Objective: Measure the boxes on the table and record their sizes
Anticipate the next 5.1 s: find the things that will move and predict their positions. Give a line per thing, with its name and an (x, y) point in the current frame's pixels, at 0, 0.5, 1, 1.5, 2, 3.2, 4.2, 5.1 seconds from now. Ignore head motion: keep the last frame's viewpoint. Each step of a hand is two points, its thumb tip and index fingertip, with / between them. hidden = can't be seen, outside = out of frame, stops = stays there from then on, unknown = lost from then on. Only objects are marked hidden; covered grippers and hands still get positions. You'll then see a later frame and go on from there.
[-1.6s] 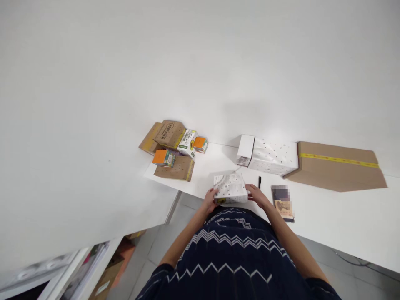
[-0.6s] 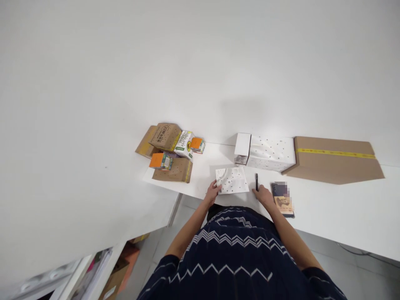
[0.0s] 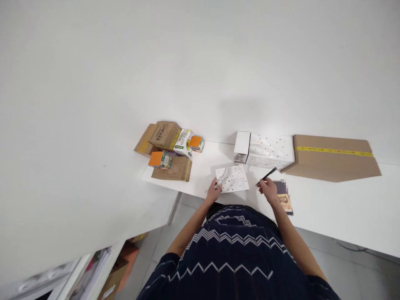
black pen: (266, 176) (253, 179) (252, 178) (251, 177) (252, 177) (256, 182) stops
smartphone with picture case: (283, 197) (283, 197) (283, 197) (283, 197) (283, 197) (280, 195) (243, 181) (246, 184)
left hand: (222, 186)/(217, 178) (235, 195)/(240, 184) (232, 195)/(239, 184) stops
right hand: (260, 181)/(259, 183) (245, 170)/(244, 170) (245, 172)/(245, 172) (244, 172)/(244, 172) (245, 173)/(245, 173) (272, 193)/(287, 191) (248, 174)/(234, 176) (251, 178)/(237, 178)

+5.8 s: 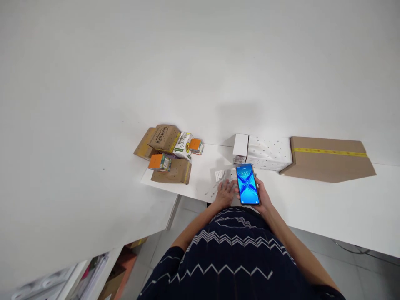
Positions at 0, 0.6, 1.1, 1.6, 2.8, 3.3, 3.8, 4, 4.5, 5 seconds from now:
small white dotted box: (227, 177) (231, 181) (228, 183) (219, 174) (228, 147) stops
smartphone with picture case: (248, 184) (281, 197) (280, 201) stops
small orange and green carton: (160, 163) (160, 163) (160, 163) (160, 163) (160, 163) (159, 163) (200, 165) (225, 176) (229, 182) (229, 182)
left hand: (234, 197)/(238, 186) (228, 200)/(230, 174) (224, 190)/(221, 177) (212, 168)/(217, 176) (227, 152)/(225, 147) (164, 167)/(146, 163) (203, 173)/(190, 163) (223, 185)/(219, 170) (216, 181)/(217, 181) (221, 181)/(221, 180)
right hand: (253, 178)/(240, 178) (276, 199)/(284, 192) (265, 190)/(266, 186) (227, 176)/(226, 168) (240, 181)/(238, 183) (243, 186)/(241, 189) (246, 186)/(245, 189) (249, 186)/(248, 187) (238, 177)/(237, 179) (237, 179)/(234, 182)

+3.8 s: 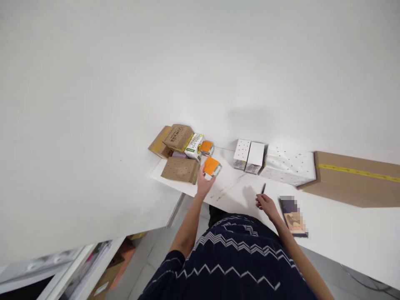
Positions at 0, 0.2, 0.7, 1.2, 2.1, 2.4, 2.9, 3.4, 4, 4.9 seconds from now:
small orange and green carton: (212, 167) (236, 182) (239, 188) (239, 189) (240, 186) (240, 187) (241, 186) (240, 184) (240, 188) (242, 187)
left hand: (215, 176)/(203, 164) (234, 191)/(232, 175) (226, 186)/(226, 186) (231, 187)/(231, 185) (227, 186)/(232, 187) (229, 183)/(234, 185) (230, 190)/(234, 192) (234, 187)/(234, 184) (232, 190)/(233, 187) (244, 197)/(247, 190)
right hand: (258, 195)/(256, 198) (261, 196)/(259, 197) (251, 185)/(248, 186) (249, 187)/(245, 189) (252, 186)/(247, 187) (249, 184)/(246, 181) (252, 188)/(248, 190) (252, 185)/(247, 184) (257, 193)/(259, 194) (259, 185)/(261, 188)

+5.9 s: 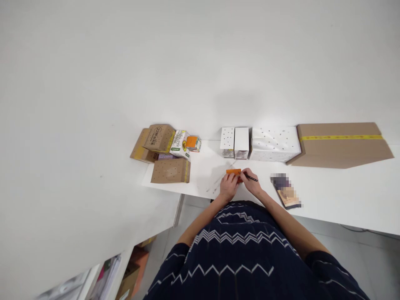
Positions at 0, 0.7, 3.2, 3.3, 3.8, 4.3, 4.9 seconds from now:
black pen: (249, 177) (254, 180) (256, 183) stops
smartphone with picture case: (286, 191) (286, 191) (247, 190) (247, 190) (279, 186) (277, 195) (277, 195)
small orange and green carton: (234, 176) (234, 176) (234, 176) (234, 176) (234, 176) (236, 187) (273, 143)
right hand: (242, 173)/(242, 175) (256, 179)/(252, 173) (252, 178)/(237, 179) (252, 177)/(237, 178) (274, 183)/(282, 177) (260, 184)/(262, 174) (269, 151)/(289, 137)

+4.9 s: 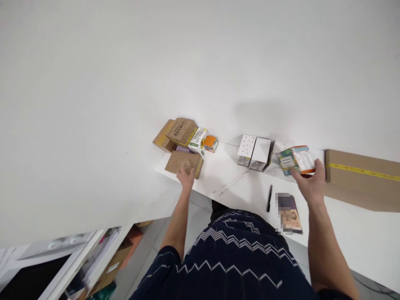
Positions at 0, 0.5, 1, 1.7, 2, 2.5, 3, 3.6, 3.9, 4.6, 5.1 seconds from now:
black pen: (269, 198) (269, 198) (269, 193) (283, 190) (294, 187) (271, 192) (291, 190) (284, 190) (285, 191) (279, 190) (280, 191)
small orange and green carton: (296, 161) (303, 149) stops
brown dotted box with yellow tape: (184, 164) (190, 167) (236, 181) (246, 186) (247, 185) (247, 185) (244, 182) (244, 180) (244, 180) (242, 185) (241, 182)
left hand: (193, 169)/(184, 164) (185, 170)/(173, 166) (226, 184)/(217, 178) (224, 184)/(222, 192) (231, 181)/(230, 187) (241, 182)/(239, 172) unknown
right hand: (289, 169)/(313, 159) (286, 178)/(290, 173) (266, 200)/(266, 197) (280, 194)/(277, 188) (282, 186)/(286, 186) (263, 184)/(261, 179) (281, 182)/(278, 179) (276, 182)/(273, 180) (276, 182)/(272, 179) (271, 182)/(267, 181) (273, 183)/(269, 181)

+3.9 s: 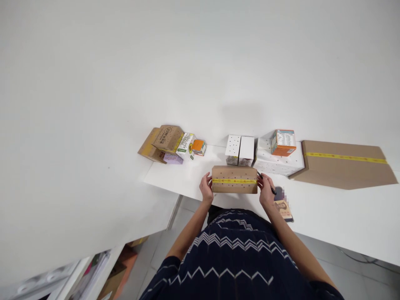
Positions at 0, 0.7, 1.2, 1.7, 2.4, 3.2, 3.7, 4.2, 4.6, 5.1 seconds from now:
black pen: (267, 184) (264, 184) (265, 184) (266, 185) (259, 180) (241, 179) (240, 179) (241, 178) (260, 181) (258, 191)
left hand: (206, 176)/(209, 173) (209, 177)/(215, 178) (203, 177)/(210, 176) (201, 179)/(207, 184) (224, 179)/(227, 180) (230, 181)/(232, 182) stops
right hand: (264, 177)/(261, 175) (260, 178)/(257, 177) (262, 178)/(258, 177) (262, 178)/(259, 177) (251, 173)/(249, 171) (234, 173)/(234, 178) (234, 173)/(234, 179) (234, 172)/(234, 179) (254, 171)/(249, 171) (262, 194)/(257, 184)

